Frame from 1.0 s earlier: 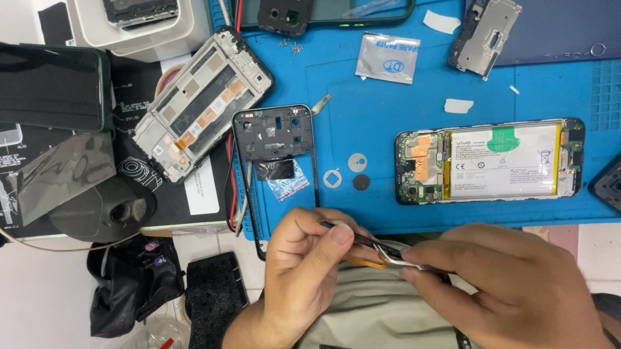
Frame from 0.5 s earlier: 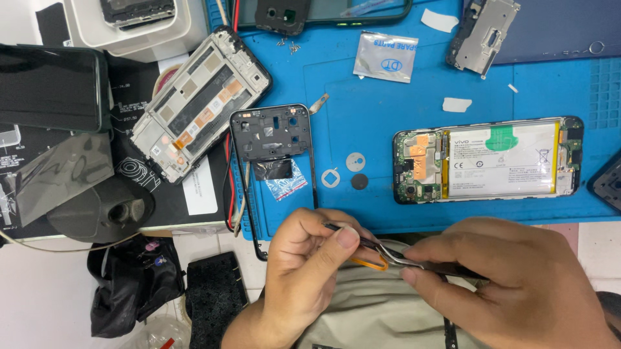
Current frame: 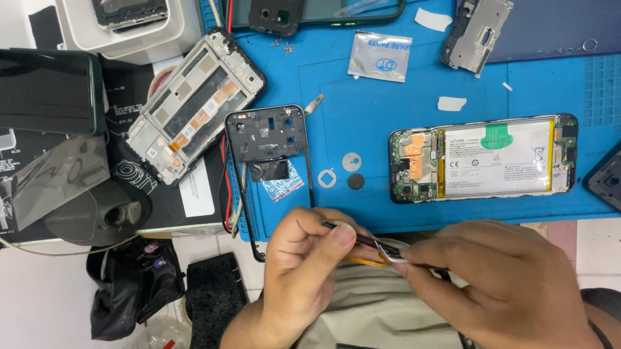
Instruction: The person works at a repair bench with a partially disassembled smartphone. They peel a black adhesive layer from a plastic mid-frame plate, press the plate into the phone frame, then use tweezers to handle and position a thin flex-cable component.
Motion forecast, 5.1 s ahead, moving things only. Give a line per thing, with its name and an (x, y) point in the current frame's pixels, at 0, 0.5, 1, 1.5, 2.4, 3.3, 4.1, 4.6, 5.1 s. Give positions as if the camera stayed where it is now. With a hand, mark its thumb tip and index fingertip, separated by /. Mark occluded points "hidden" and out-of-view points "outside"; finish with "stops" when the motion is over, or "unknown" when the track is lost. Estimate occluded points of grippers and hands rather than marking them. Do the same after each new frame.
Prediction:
black plastic phone mid-frame: (365, 239) (367, 239) (366, 234) (369, 239) (356, 245) (357, 259) (359, 264) stops
curved metal tweezers: (401, 261) (418, 244) (400, 272) (415, 283) (427, 257) (420, 274) (417, 281) (432, 285) (412, 283)
orange flex cable: (365, 261) (365, 258) (363, 252) (357, 269) (354, 275) (361, 285) (363, 285) stops
left hand: (340, 235)/(334, 237) (339, 237)/(334, 235) (336, 233)/(332, 233) (341, 240)/(335, 237) (327, 248)/(327, 236) (331, 265)/(328, 251) (330, 268)/(327, 250) (330, 273)/(325, 256) (336, 268)/(331, 255)
right hand: (412, 277)/(421, 259) (429, 264)/(420, 238) (386, 268)/(390, 250) (394, 268)/(401, 246) (439, 276)/(420, 241) (439, 290)/(423, 257) (432, 300)/(423, 261) (448, 307)/(443, 275) (428, 300)/(420, 262)

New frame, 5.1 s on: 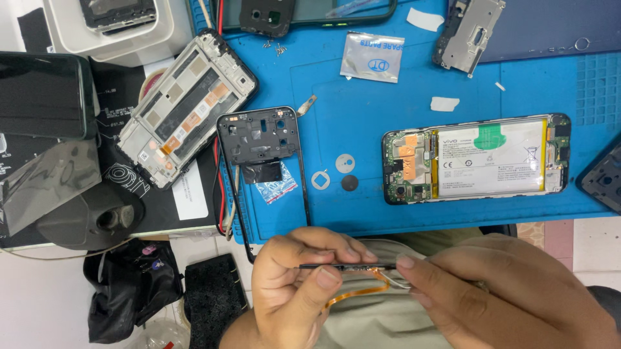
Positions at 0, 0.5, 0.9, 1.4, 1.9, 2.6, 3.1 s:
orange flex cable: (357, 292) (358, 303) (362, 310) (358, 304) (360, 300) (355, 298) (355, 296)
left hand: (327, 272)/(323, 258) (328, 278)/(323, 265) (330, 278)/(325, 267) (332, 278)/(327, 267) (335, 282)/(329, 269) (333, 270)/(328, 264) (335, 268)/(327, 256)

